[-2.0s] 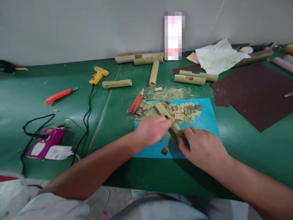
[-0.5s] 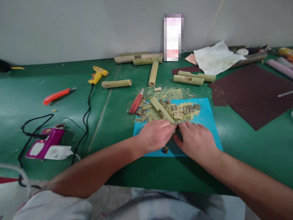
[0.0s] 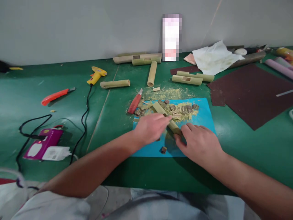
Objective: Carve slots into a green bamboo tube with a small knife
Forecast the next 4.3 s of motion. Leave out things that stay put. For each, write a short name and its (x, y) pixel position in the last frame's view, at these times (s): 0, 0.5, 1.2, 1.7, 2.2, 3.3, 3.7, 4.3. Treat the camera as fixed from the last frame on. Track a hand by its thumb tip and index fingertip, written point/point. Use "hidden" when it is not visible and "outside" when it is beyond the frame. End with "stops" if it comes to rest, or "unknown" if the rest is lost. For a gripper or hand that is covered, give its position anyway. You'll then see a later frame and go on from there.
small folded dark sandpaper piece: (168, 117) (160, 108) (166, 121) (175, 132) (169, 121) (170, 123) (161, 112) (161, 111)
left hand: (166, 120)/(169, 115) (159, 112)/(162, 107) (164, 121)/(167, 116) (168, 128)/(172, 123) (166, 125)/(169, 120) (164, 122)/(168, 117) (160, 119)/(164, 113) (159, 116)/(163, 112)

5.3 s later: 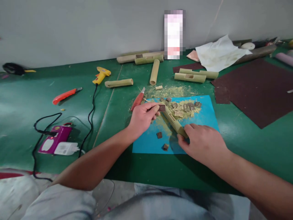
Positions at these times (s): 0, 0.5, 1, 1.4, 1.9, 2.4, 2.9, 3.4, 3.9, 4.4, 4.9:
small folded dark sandpaper piece: (162, 108) (160, 109) (168, 114) (161, 105) (164, 109) (168, 114) (162, 105) (160, 105) (160, 105) (156, 107) (154, 105)
left hand: (159, 106)/(162, 106) (162, 110)/(164, 104) (165, 114)/(169, 111) (163, 110)/(166, 109) (164, 112)/(167, 110) (165, 113)/(167, 114) (160, 107)/(164, 105) (158, 104)/(162, 104) (157, 103)/(161, 101) (160, 106)/(157, 108) (157, 105)/(157, 104)
right hand: (183, 134)/(188, 137) (183, 134)/(188, 137) (182, 135)/(187, 138) (182, 135)/(188, 137) (182, 135)/(187, 137) (182, 135)/(187, 137) (184, 133)/(189, 137) (184, 130)/(189, 134) (181, 131)/(189, 133) (185, 129)/(186, 127) (184, 131)/(186, 130)

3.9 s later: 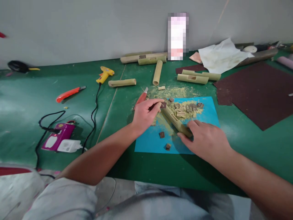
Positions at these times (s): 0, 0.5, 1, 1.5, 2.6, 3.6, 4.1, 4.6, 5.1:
small folded dark sandpaper piece: (163, 105) (159, 106) (157, 105) (162, 108) (162, 110) (161, 113) (167, 114) (167, 111) (163, 106)
left hand: (160, 103)/(164, 101) (163, 106)/(160, 108) (160, 105)/(160, 104) (164, 109)/(164, 109) (165, 111)/(166, 106) (167, 114)/(168, 109) (167, 115)/(171, 113) stops

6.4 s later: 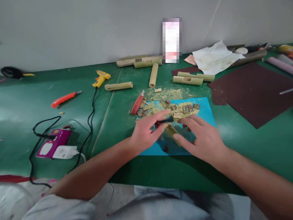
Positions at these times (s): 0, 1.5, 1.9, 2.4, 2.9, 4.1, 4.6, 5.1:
small folded dark sandpaper piece: (167, 120) (175, 131) (175, 131) (176, 130) (175, 132) (157, 108) (157, 112) (156, 113)
left hand: (165, 123)/(168, 112) (172, 131)/(173, 133) (173, 132)/(176, 132) (173, 132)/(174, 131) (173, 133)/(173, 135) (156, 109)/(158, 107) (157, 112)/(161, 110) (157, 113)/(161, 111)
right hand: (176, 133)/(178, 123) (180, 132)/(177, 134) (180, 131)/(179, 136) (179, 132)/(177, 133) (179, 133)/(178, 137) (184, 133)/(178, 128) (180, 135)/(175, 126) (180, 133)/(176, 124)

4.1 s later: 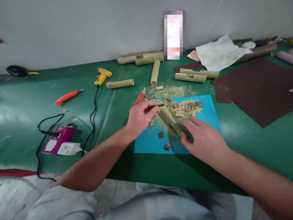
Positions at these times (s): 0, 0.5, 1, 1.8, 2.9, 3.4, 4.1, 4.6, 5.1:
small folded dark sandpaper piece: (159, 106) (159, 110) (158, 111) (158, 107) (158, 108) (162, 113) (162, 111) (162, 111) (171, 123)
left hand: (158, 107)/(160, 104) (159, 110)/(163, 108) (159, 111)/(163, 109) (163, 113)/(165, 113) (160, 111)/(163, 109) (164, 115)/(167, 114) (168, 120)/(171, 118) (166, 116)/(169, 114) (171, 125)/(174, 121)
right hand: (186, 132)/(180, 126) (182, 133)/(177, 124) (182, 132)/(178, 122) (182, 132)/(178, 122) (182, 131)/(178, 122) (182, 131)/(178, 122) (183, 131)/(179, 122) (183, 131)/(180, 122) (183, 133)/(188, 136)

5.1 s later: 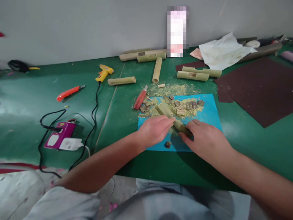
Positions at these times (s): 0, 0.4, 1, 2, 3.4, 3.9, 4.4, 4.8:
small folded dark sandpaper piece: (172, 121) (174, 123) (168, 114) (176, 120) (162, 103) (164, 106) (181, 124) (180, 124)
left hand: (172, 123)/(175, 119) (171, 124)/(175, 121) (166, 113)/(170, 111) (170, 115)/(174, 112) (165, 110)/(169, 109) (166, 109)/(170, 107) (175, 121)/(180, 118) (174, 120)/(179, 118)

